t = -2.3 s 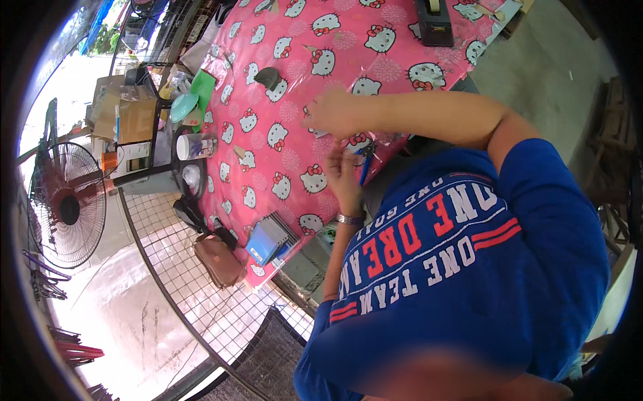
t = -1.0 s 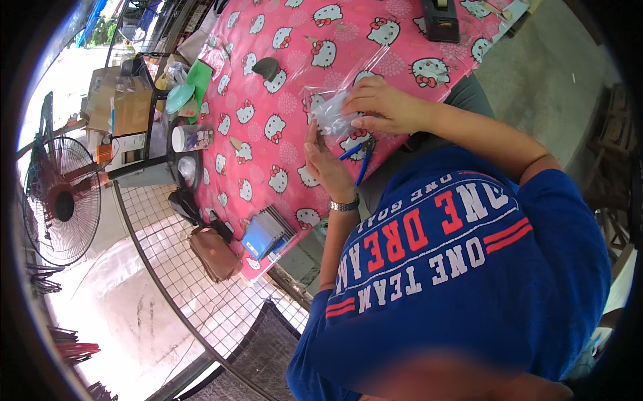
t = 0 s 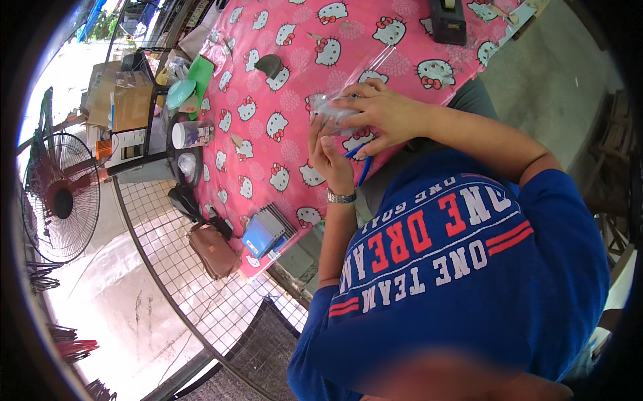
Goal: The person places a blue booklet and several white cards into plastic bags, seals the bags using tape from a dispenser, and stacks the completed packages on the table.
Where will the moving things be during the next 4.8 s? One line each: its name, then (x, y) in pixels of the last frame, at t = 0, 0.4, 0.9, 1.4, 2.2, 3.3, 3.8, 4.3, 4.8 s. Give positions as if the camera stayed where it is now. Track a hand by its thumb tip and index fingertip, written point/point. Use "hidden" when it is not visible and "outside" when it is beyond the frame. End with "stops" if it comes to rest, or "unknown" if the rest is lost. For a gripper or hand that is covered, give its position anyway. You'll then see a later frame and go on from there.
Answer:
left hand: (318, 139)/(329, 122) (360, 128)/(342, 119) (390, 132)/(364, 104) (380, 128)/(362, 104) (341, 131)/(333, 115) (340, 128)/(332, 117) (328, 115)/(320, 115) (336, 117)/(327, 102) (327, 109)/(326, 98)
right hand: (364, 151)/(344, 124) (399, 58)/(400, 38) (455, 26)/(452, 28) (338, 101)/(346, 97) (342, 131)/(341, 120) (346, 121)/(320, 101) (382, 47)/(378, 30) (456, 20)/(454, 24) (340, 80)/(353, 80)

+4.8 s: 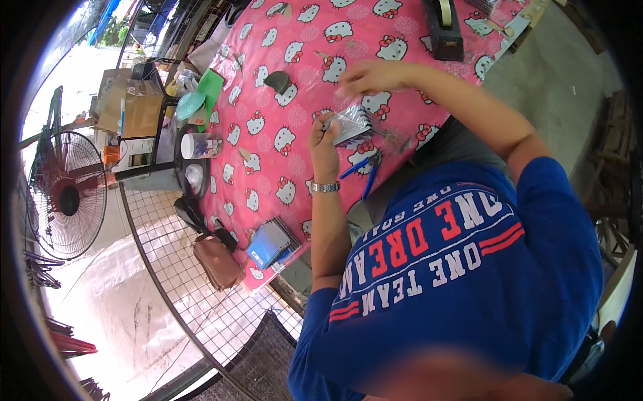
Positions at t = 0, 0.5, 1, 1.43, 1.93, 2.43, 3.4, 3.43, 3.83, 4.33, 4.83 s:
purple spiral notebooks in clear plastic wrap: (353, 125) (353, 125) (360, 126) (357, 91) outside outside hidden hidden hidden hidden hidden
stack of blue spiral notebooks: (269, 243) (269, 243) (269, 243) (269, 243) (269, 243) (269, 243) (266, 244) (265, 244) (283, 195) (356, 104) (358, 95)
left hand: (333, 125)/(332, 114) (329, 124)/(323, 118) (352, 138)/(350, 118) (351, 92)/(313, 71) (317, 177)/(312, 169) (281, 263)/(291, 252) (258, 256)/(260, 252) (258, 256)/(258, 254) (270, 204)/(264, 200) (341, 117)/(343, 116) (343, 107)/(342, 120)
right hand: (346, 96)/(358, 96) (332, 116)/(350, 107) (375, 105)/(386, 104) (388, 107)/(384, 67) outside outside (410, 7)/outside (411, 14)/outside (367, 129)/(361, 109) (365, 88)/(373, 70) (360, 75)/(366, 67)

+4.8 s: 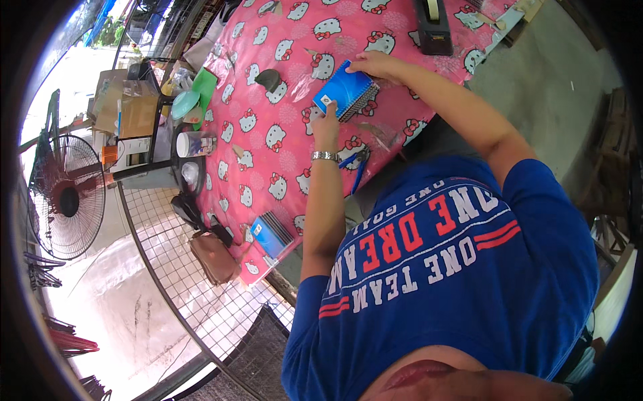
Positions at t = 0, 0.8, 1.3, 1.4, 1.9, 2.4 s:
left hand: (331, 103)/(331, 115) (319, 104)/(337, 114) (320, 108)/(332, 110) (320, 108)/(323, 106) (317, 106)/(316, 100) (362, 160)/(341, 148)
right hand: (347, 71)/(354, 62) (361, 77)/(368, 81) (381, 125)/(380, 114) (385, 141)/(383, 133) (384, 141)/(384, 138) (366, 116)/(365, 110)

